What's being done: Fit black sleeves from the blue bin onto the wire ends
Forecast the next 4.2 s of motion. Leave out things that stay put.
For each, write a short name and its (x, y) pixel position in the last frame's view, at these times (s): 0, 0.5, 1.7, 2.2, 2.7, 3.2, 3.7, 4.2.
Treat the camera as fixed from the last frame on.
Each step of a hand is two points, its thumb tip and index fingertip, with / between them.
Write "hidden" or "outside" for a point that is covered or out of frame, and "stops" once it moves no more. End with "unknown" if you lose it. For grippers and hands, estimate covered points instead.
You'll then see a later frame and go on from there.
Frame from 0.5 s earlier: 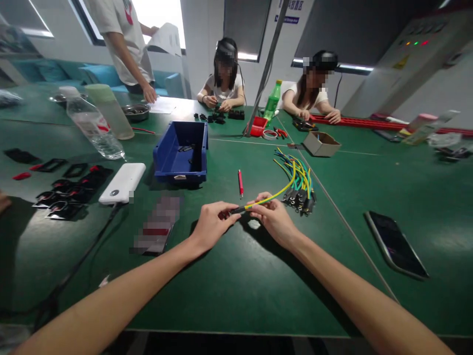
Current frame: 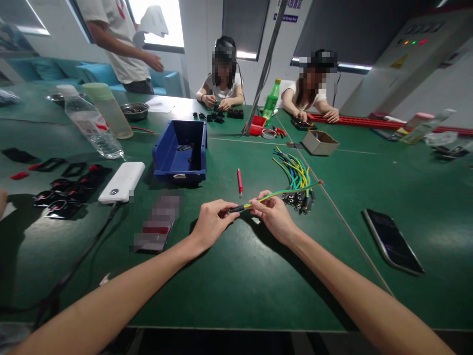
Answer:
yellow-green wire: (281, 193) (280, 192) (277, 189) (278, 189) (277, 190) (278, 191) (275, 177) (306, 164)
black sleeve: (237, 209) (239, 210) (241, 210) (241, 209) (241, 209) (242, 209) (245, 209) (276, 202)
left hand: (238, 214)/(239, 208) (239, 216)/(241, 209) (237, 216)/(242, 209) (232, 215)/(241, 209) (232, 214)/(240, 208) (234, 213)/(241, 209) (241, 214)/(245, 211) (242, 219)/(249, 217)
right hand: (254, 202)/(260, 199) (254, 204)/(259, 199) (255, 202)/(260, 199) (255, 202)/(259, 198) (256, 202)/(260, 198) (256, 202)/(259, 194) (247, 204)/(266, 178) (275, 193)/(298, 170)

